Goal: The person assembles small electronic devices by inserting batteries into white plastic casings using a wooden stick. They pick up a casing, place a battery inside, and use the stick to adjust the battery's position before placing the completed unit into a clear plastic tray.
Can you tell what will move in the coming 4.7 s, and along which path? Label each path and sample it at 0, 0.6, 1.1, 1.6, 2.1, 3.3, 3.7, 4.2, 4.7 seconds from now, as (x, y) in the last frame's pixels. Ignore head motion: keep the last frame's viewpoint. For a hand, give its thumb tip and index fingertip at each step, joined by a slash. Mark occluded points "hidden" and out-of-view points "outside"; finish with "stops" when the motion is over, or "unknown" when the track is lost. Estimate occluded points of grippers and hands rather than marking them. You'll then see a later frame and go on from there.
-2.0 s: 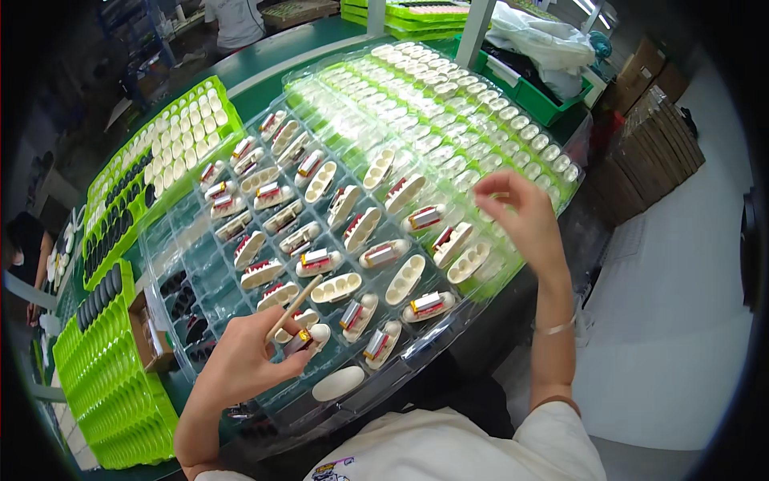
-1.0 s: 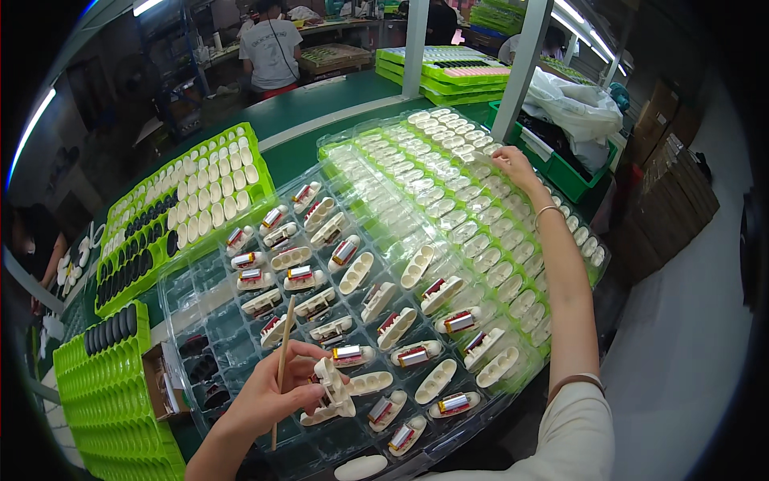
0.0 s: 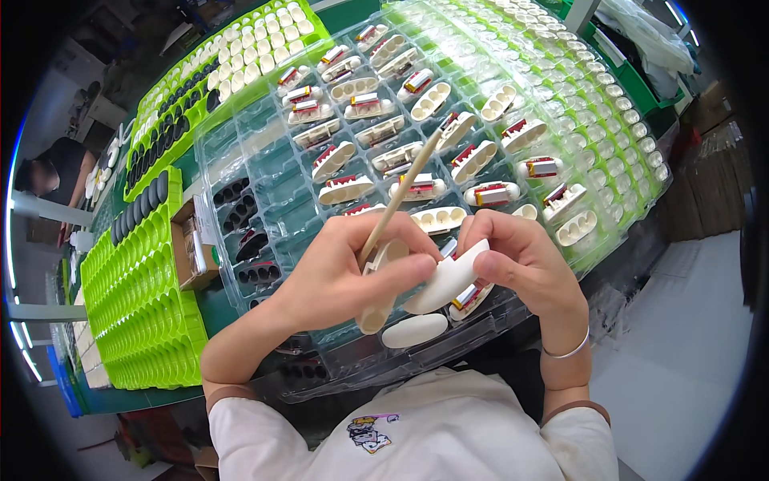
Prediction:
wooden stick: (384, 219) (386, 236) (383, 234) (390, 243) (394, 234) (373, 229) (359, 217) stops
white casing insert with battery: (381, 286) (384, 295) (375, 293) (376, 290) (390, 280) (417, 249) (424, 240) (433, 244) (434, 245)
white oval lid: (447, 278) (456, 265) (453, 263) (442, 239) (437, 237) (465, 244) (458, 245) stops
left hand: (431, 278)/(427, 263) (440, 291)/(424, 284) (420, 278)/(425, 264) (408, 242)/(442, 259) (435, 274)/(419, 258) (432, 265)/(428, 196) (422, 258)/(409, 222) (425, 279)/(411, 233) (419, 277)/(407, 244)
right hand: (471, 261)/(467, 259) (463, 272)/(467, 226) (498, 238)/(471, 202) (475, 217)/(452, 186) (435, 266)/(443, 195) (471, 251)/(468, 192) (451, 268)/(466, 201) (445, 267)/(469, 201) (438, 272)/(453, 203)

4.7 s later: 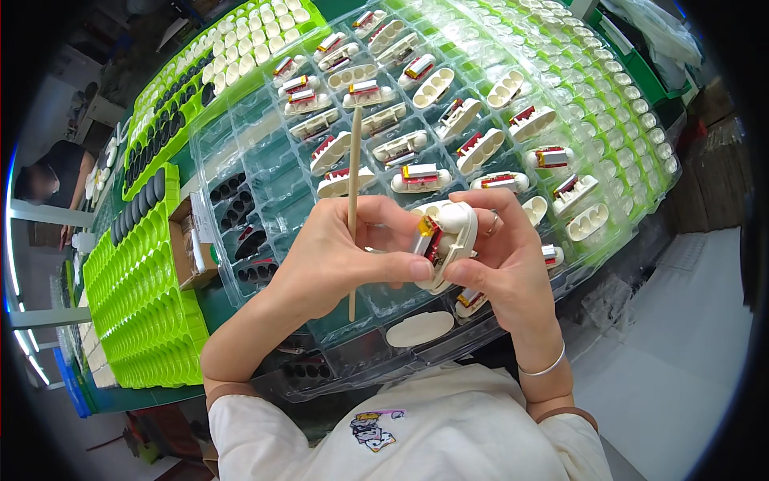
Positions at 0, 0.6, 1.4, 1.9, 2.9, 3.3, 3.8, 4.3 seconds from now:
wooden stick: (353, 214) (348, 219) (388, 274) (151, 265) (160, 236) (261, 168) (400, 231) (429, 242)
white casing insert with battery: (439, 243) (439, 237) (473, 230) (480, 233) (474, 223) (476, 216) (459, 217) (456, 208)
white oval lid: (459, 247) (460, 243) (493, 235) (498, 229) (489, 228) (489, 222) (474, 217) (474, 216)
left hand: (423, 277)/(409, 241) (426, 248)/(402, 229) (435, 278)/(450, 227) (182, 233)/(176, 230) (173, 233)/(167, 239) (284, 184)/(287, 187) (434, 250)/(414, 245) (428, 262)/(423, 253)
right hand: (443, 273)/(458, 198) (452, 246)/(451, 187) (493, 220)/(465, 179) (499, 223)/(470, 190) (497, 207)/(464, 184) (506, 200)/(476, 175) (478, 201)/(444, 177) (481, 205)/(457, 184)

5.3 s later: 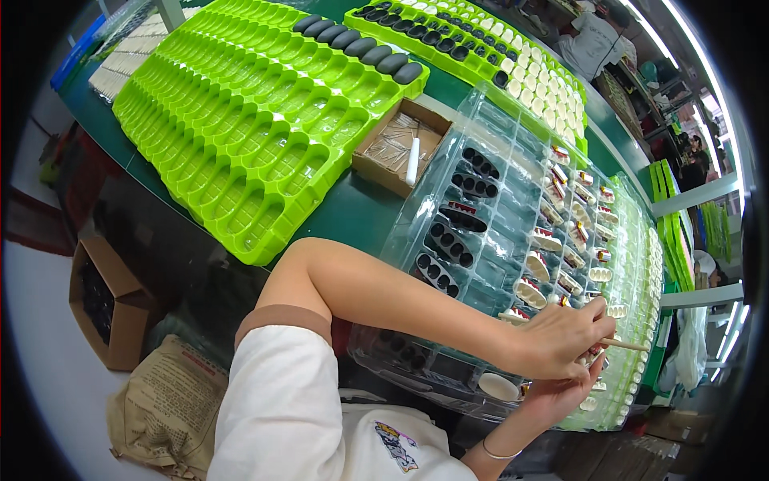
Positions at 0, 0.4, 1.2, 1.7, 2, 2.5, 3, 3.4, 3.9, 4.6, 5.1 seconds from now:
wooden stick: (610, 342) (593, 354) (556, 377) (556, 377) (554, 379) (582, 328) (583, 329) (596, 325) (576, 361) (571, 362) (587, 315)
white casing insert with battery: (589, 358) (588, 347) (617, 374) (611, 374) (609, 376) (597, 370) (593, 374) (604, 364) (603, 365) (609, 376) (593, 355)
white oval lid: hidden hidden (616, 386) (610, 385) (609, 387) (595, 383) (591, 390) (599, 375) (601, 377) (606, 388) (591, 369)
left hand: (578, 375)/(597, 338) (586, 370)/(596, 327) (548, 385)/(552, 377) (550, 386)/(551, 380) (549, 391)/(545, 385) (573, 370)/(582, 349) (573, 363)/(597, 348) (598, 332)/(591, 332) (571, 363)/(579, 358) (568, 362)/(568, 361) (581, 361)/(595, 336)
right hand: (599, 358)/(600, 331) (598, 351)/(591, 338) (630, 387)/(634, 360) (626, 394)/(629, 358) (623, 397)/(627, 361) (618, 395)/(621, 348) (576, 378)/(615, 367) (615, 381)/(609, 345) (615, 383)/(615, 356) (606, 387)/(622, 378) (578, 367)/(602, 354)

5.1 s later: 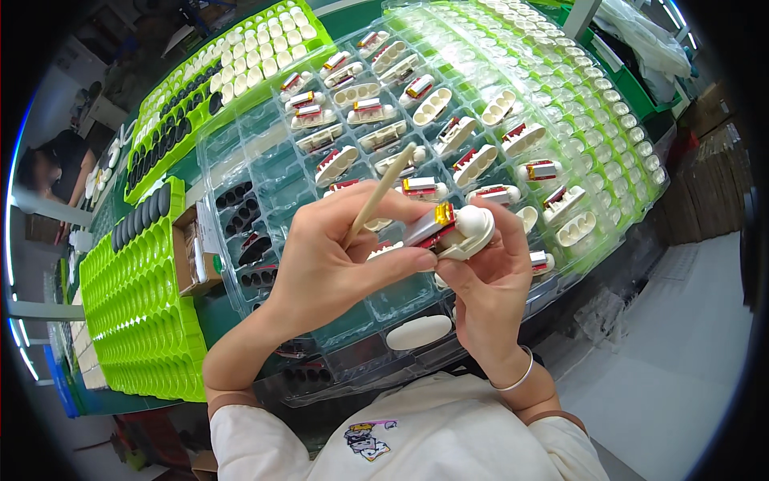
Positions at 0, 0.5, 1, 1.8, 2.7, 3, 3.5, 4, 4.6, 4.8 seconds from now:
wooden stick: (363, 219) (351, 219) (359, 218) (351, 219) (336, 210) (234, 95) (230, 83) (277, 54) (356, 214) (351, 252)
white oval lid: (467, 247) (469, 245) (469, 249) (388, 304) (397, 298) stops
white oval lid: hidden hidden hidden hidden hidden (570, 45) (563, 57) (521, 180) (477, 220) (463, 227)
left hand: (427, 262)/(422, 211) (424, 263)/(421, 211) (427, 255)/(423, 199) (363, 241)/(358, 231) (366, 228)/(356, 225) (263, 109)/(259, 112) (235, 103)/(225, 103) (307, 70)/(306, 71) (373, 238)/(368, 223) (383, 267)/(376, 246)
right hand: (437, 268)/(475, 207) (441, 266)/(475, 228) (448, 266)/(483, 232) (411, 312)/(393, 296) (558, 49)/(553, 41) (568, 47)/(572, 43) (577, 68)/(580, 65) (540, 191)/(542, 176) (499, 223)/(487, 192) (488, 225)/(470, 188)

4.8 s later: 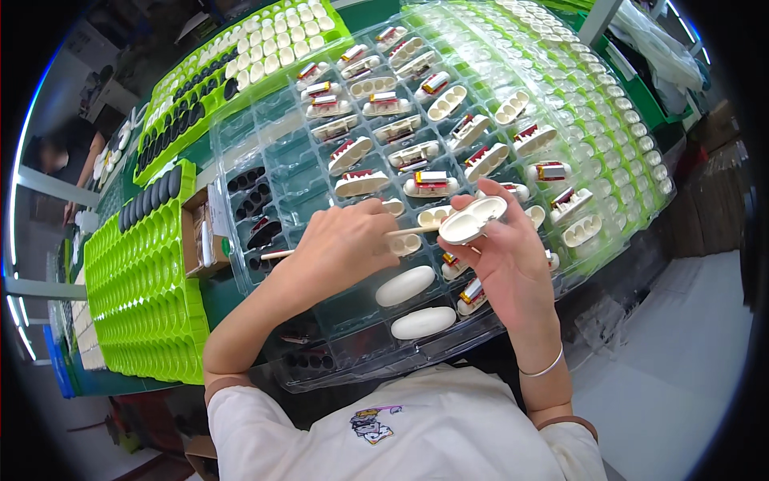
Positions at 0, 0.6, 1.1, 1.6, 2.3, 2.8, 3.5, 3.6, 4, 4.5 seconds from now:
wooden stick: (361, 240) (341, 206) (352, 191) (348, 212) (355, 214) (356, 217) (353, 218) (354, 218) (363, 224) (313, 164)
white oval lid: (472, 220) (453, 233) (473, 223) (467, 235) (459, 239) (459, 241) (451, 240) (450, 242) (467, 237) (506, 230)
white casing insert with battery: (400, 245) (404, 206) (418, 205) (422, 223) (432, 232) (433, 235) (430, 236) (431, 236) (448, 230) (490, 224)
left hand: (391, 257)/(385, 236) (393, 208)/(405, 159) (408, 229)/(406, 187) (413, 246)/(401, 225) (422, 265)/(407, 233) (422, 267)/(407, 237) (421, 268)/(408, 242) (421, 267)/(408, 243) (439, 261)/(432, 234) (345, 182)/(343, 172)
right hand: (497, 219)/(481, 183) (470, 237)/(456, 184) (494, 228)/(491, 180) (460, 254)/(472, 184) (445, 252)/(461, 189) (448, 257)/(460, 191) (440, 263)/(446, 186) (440, 263)/(439, 189) (450, 239)/(442, 196) (516, 208)/(497, 175)

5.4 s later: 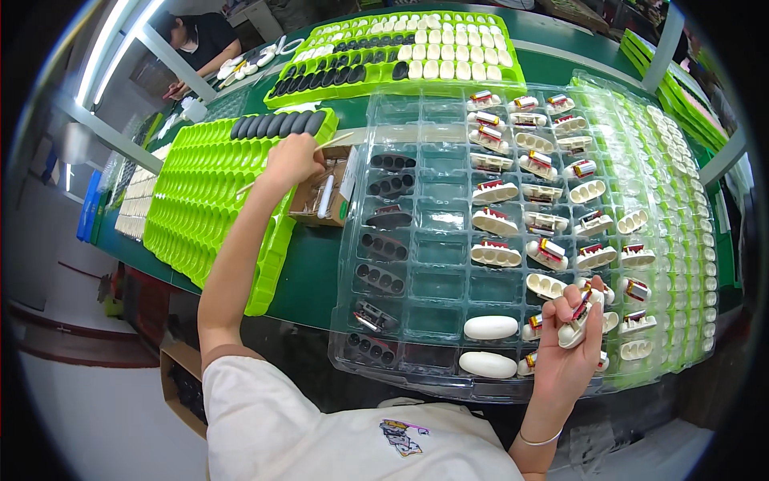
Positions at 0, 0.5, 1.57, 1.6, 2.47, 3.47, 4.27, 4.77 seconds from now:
wooden stick: (288, 162) (314, 142) (543, 260) (543, 260) (541, 295) (554, 284) (549, 354) (544, 356)
white oval lid: (586, 322) (581, 318) (590, 323) (590, 324) (592, 323) (579, 310) (627, 332) (633, 342)
white casing insert with battery: (577, 319) (575, 310) (582, 308) (583, 309) (584, 311) (573, 299) (625, 315) (631, 326)
left hand: (318, 168)/(315, 165) (311, 156)/(307, 154) (558, 322)/(564, 275) (559, 321)/(563, 275) (559, 345)/(559, 301) (558, 339)/(576, 278) (546, 355)/(539, 353) (536, 364)/(531, 361)
right hand: (602, 304)/(595, 277) (599, 302)/(591, 274) (599, 306)/(607, 285) (599, 305)/(607, 285) (605, 310)/(606, 284) (601, 297)/(595, 266) (660, 320)/(660, 281) (668, 338)/(672, 295)

